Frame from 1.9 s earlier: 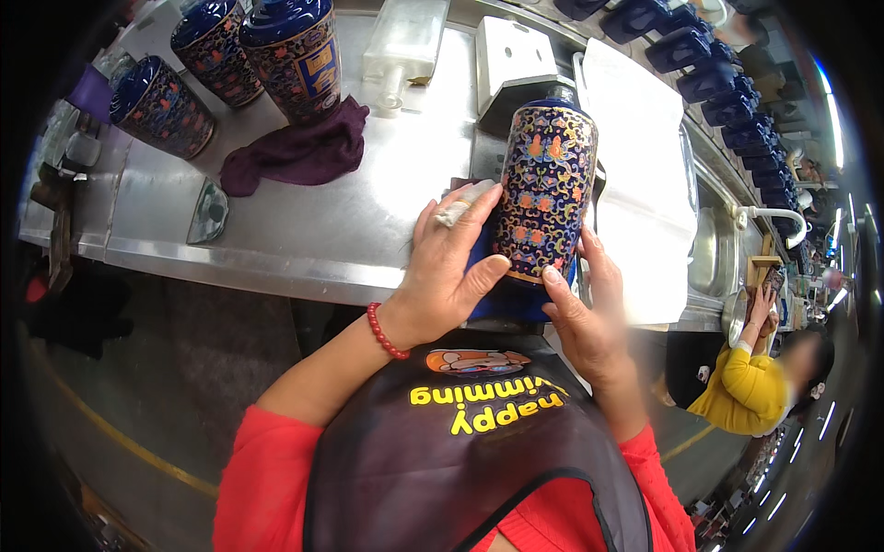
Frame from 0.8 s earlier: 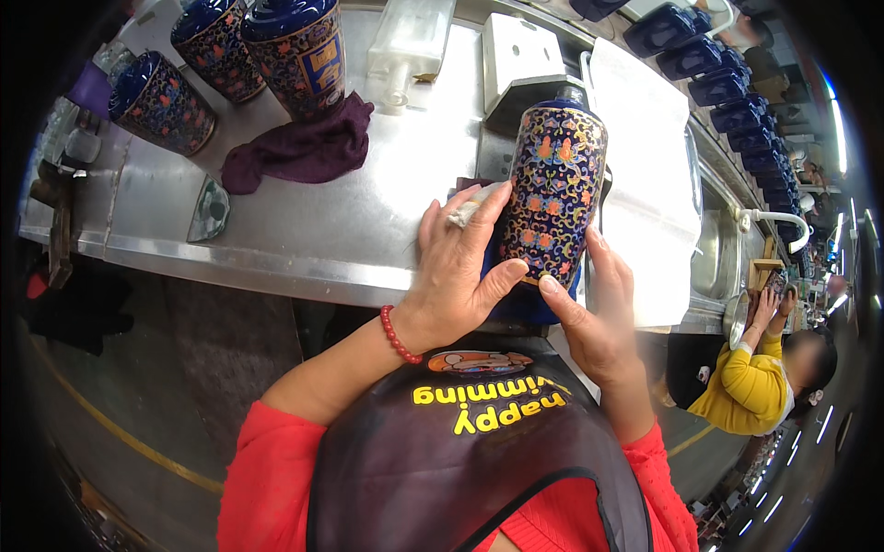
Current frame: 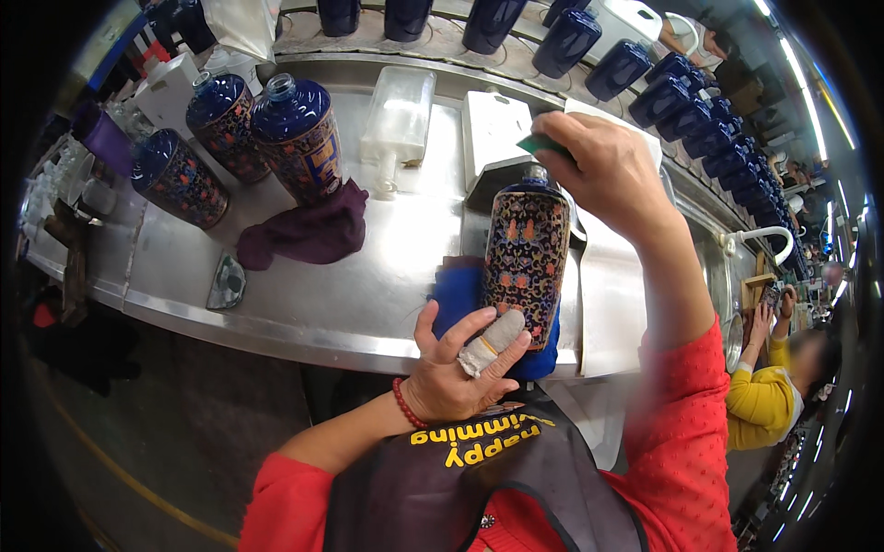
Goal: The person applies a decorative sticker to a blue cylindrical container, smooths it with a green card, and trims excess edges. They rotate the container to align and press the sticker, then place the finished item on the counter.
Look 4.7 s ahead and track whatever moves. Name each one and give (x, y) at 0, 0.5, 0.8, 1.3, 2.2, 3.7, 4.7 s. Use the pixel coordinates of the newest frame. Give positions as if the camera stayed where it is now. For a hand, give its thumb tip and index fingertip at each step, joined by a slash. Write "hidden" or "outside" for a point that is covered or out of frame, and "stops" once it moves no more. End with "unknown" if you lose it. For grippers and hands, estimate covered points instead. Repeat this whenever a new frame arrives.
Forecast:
green plastic card: (544, 144) (593, 271) (578, 284) (597, 261) hidden hidden hidden
left hand: (515, 382)/(524, 337) (536, 349)/(533, 278) (549, 306)/(533, 225) (540, 273)/(502, 193) (549, 276)/(511, 193) (552, 295)/(514, 190) (523, 352)/(493, 261)
right hand: (536, 184)/(531, 159) (590, 246)/(588, 231) (580, 259)/(580, 244) (597, 246)/(597, 220) (571, 243)/(541, 195) (588, 258)/(570, 204) (542, 326)/(541, 267)

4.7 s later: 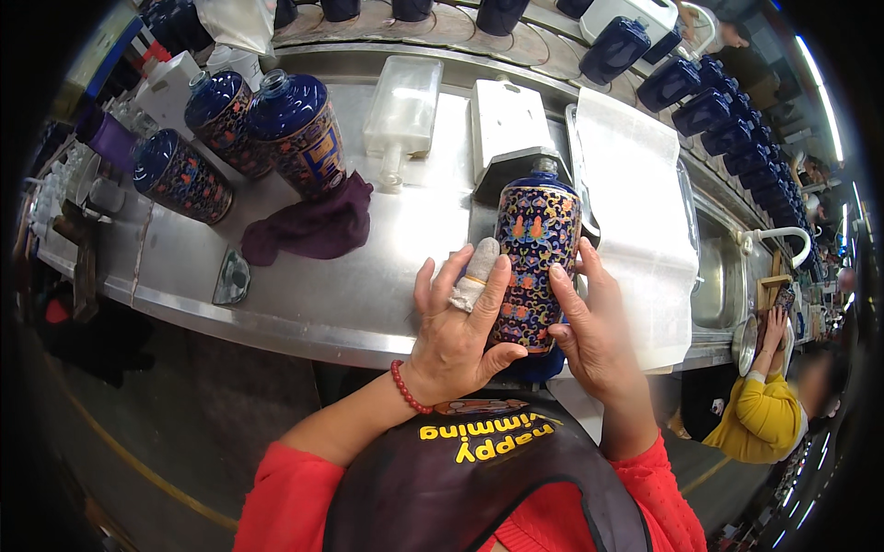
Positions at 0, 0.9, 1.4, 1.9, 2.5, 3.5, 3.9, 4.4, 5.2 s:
green plastic card: hidden hidden hidden hidden hidden (582, 212) (576, 187) (577, 178) hidden
left hand: (527, 357)/(500, 261) (549, 335)/(517, 223) (558, 330)/(513, 212) (561, 321)/(516, 204) (559, 311)/(517, 197) (555, 323)/(542, 235) (554, 318)/(546, 236) (553, 316)/(546, 236) (544, 296)/(516, 207)
right hand: (550, 328)/(550, 270) (549, 316)/(553, 259) (551, 315)/(553, 260) (550, 316)/(553, 261) (551, 319)/(552, 264) (611, 231)/(593, 212) (587, 230)/(578, 216) (590, 223)/(580, 208) (588, 262)/(555, 214)

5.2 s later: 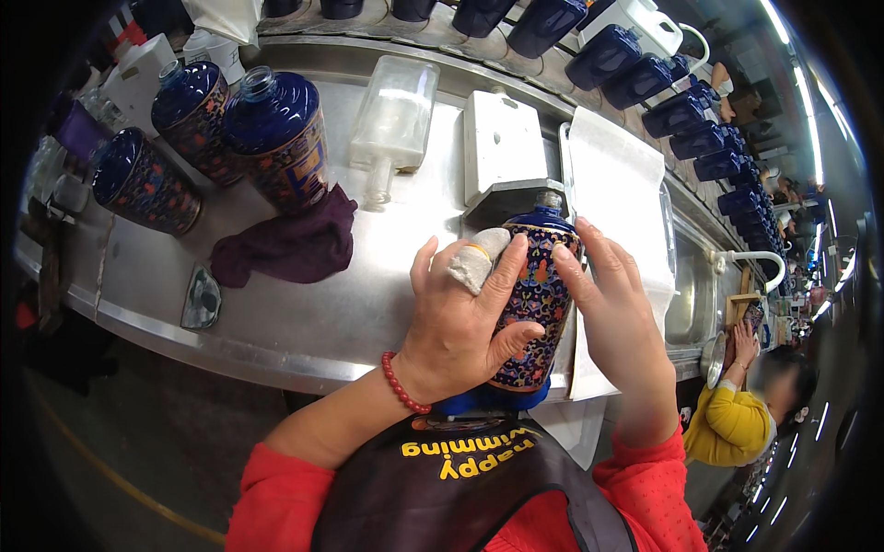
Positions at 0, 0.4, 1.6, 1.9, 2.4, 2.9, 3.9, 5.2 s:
left hand: (541, 334)/(517, 241) (547, 336)/(522, 240) (549, 350)/(525, 229) (537, 333)/(522, 230) (536, 328)/(524, 230) (535, 329)/(519, 226) (539, 364)/(510, 250) (517, 389)/(498, 277)
right hand: (580, 296)/(555, 250) (574, 298)/(545, 255) (568, 325)/(557, 286) (563, 335)/(547, 300) (572, 317)/(546, 276) (567, 305)/(539, 269) (564, 316)/(537, 281) (558, 364)/(539, 335)

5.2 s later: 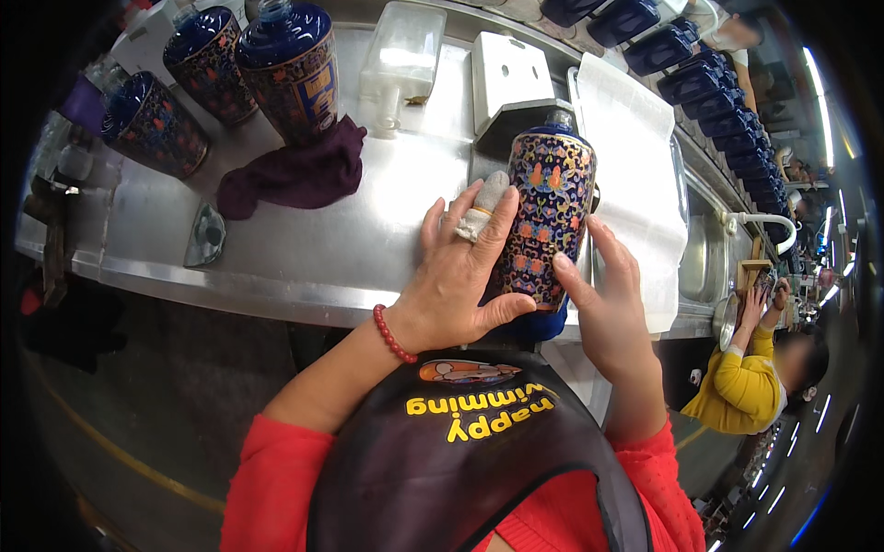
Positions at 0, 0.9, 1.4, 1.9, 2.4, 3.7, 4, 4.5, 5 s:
left hand: (535, 312)/(511, 191) (520, 298)/(505, 192) unknown

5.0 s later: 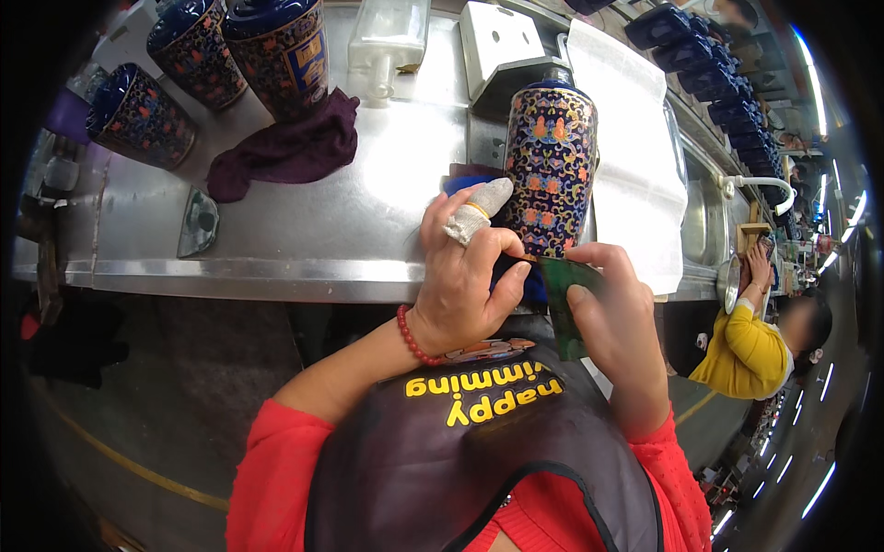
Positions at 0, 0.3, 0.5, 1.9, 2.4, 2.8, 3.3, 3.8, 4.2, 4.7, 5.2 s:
green plastic card: (565, 304) (572, 298) (588, 287) (564, 292) (568, 269) (569, 265) (571, 268) (569, 285) (563, 307) stops
left hand: (514, 264)/(510, 243) (505, 279)/(512, 240) (502, 299)/(527, 264) (508, 263)/(496, 231) (517, 264)/(503, 231) (518, 258)/(502, 229) (528, 259)/(504, 220) (517, 255)/(501, 224) (512, 258)/(504, 227) (519, 256)/(508, 242) (522, 259)/(509, 245)
right hand: (578, 287)/(575, 250) (588, 283)/(586, 249) (599, 271)/(595, 241) (588, 309)/(587, 292) (583, 303)/(577, 285) (586, 298)/(577, 279) (589, 298)/(583, 282) (585, 296)/(586, 264) (578, 297)/(579, 258) (580, 289)/(583, 253) (580, 289)/(582, 251)

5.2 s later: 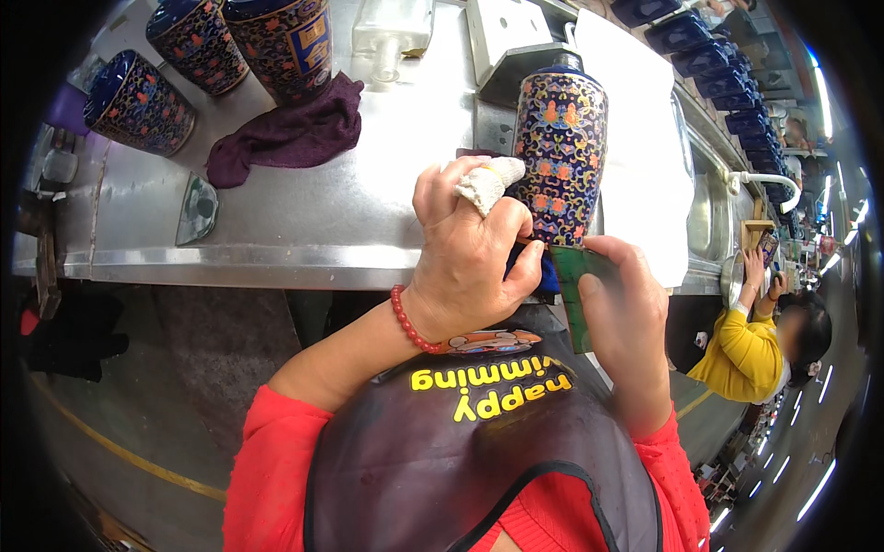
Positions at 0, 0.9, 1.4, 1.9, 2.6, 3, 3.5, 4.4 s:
blue bottle with ornate floral decal: (558, 155) (558, 155) (558, 156) (559, 154) (576, 154) (561, 158) (572, 152) (555, 161)
green plastic card: (575, 293) (576, 294) (576, 294) (606, 265) (621, 215) hidden hidden hidden
left hand: (530, 247)/(517, 232) (511, 282)/(526, 240) (512, 286)/(530, 245) (547, 307)/(556, 229) (577, 181)/(569, 87) (589, 176)/(566, 77) (578, 242)/(581, 126) (560, 197)/(528, 88)
right hand: (589, 279)/(591, 241) (592, 280)/(595, 243) (589, 279)/(593, 245) (614, 252)/(625, 222) (632, 206)/(638, 181) (605, 150)/(590, 96) (598, 159)/(600, 107) (588, 159)/(592, 98)

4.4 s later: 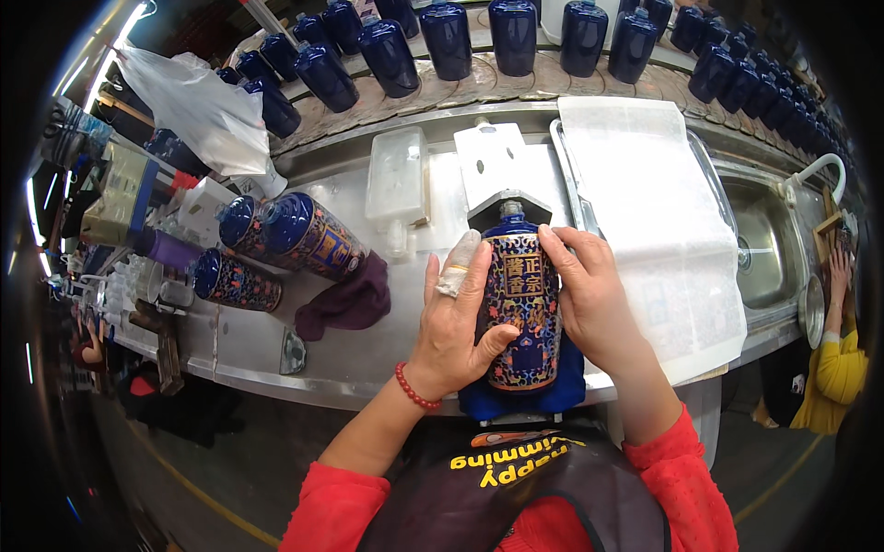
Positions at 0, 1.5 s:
left hand: (521, 338)/(483, 246) (517, 378)/(486, 241)
right hand: (569, 282)/(542, 230) (533, 386)/(554, 273)

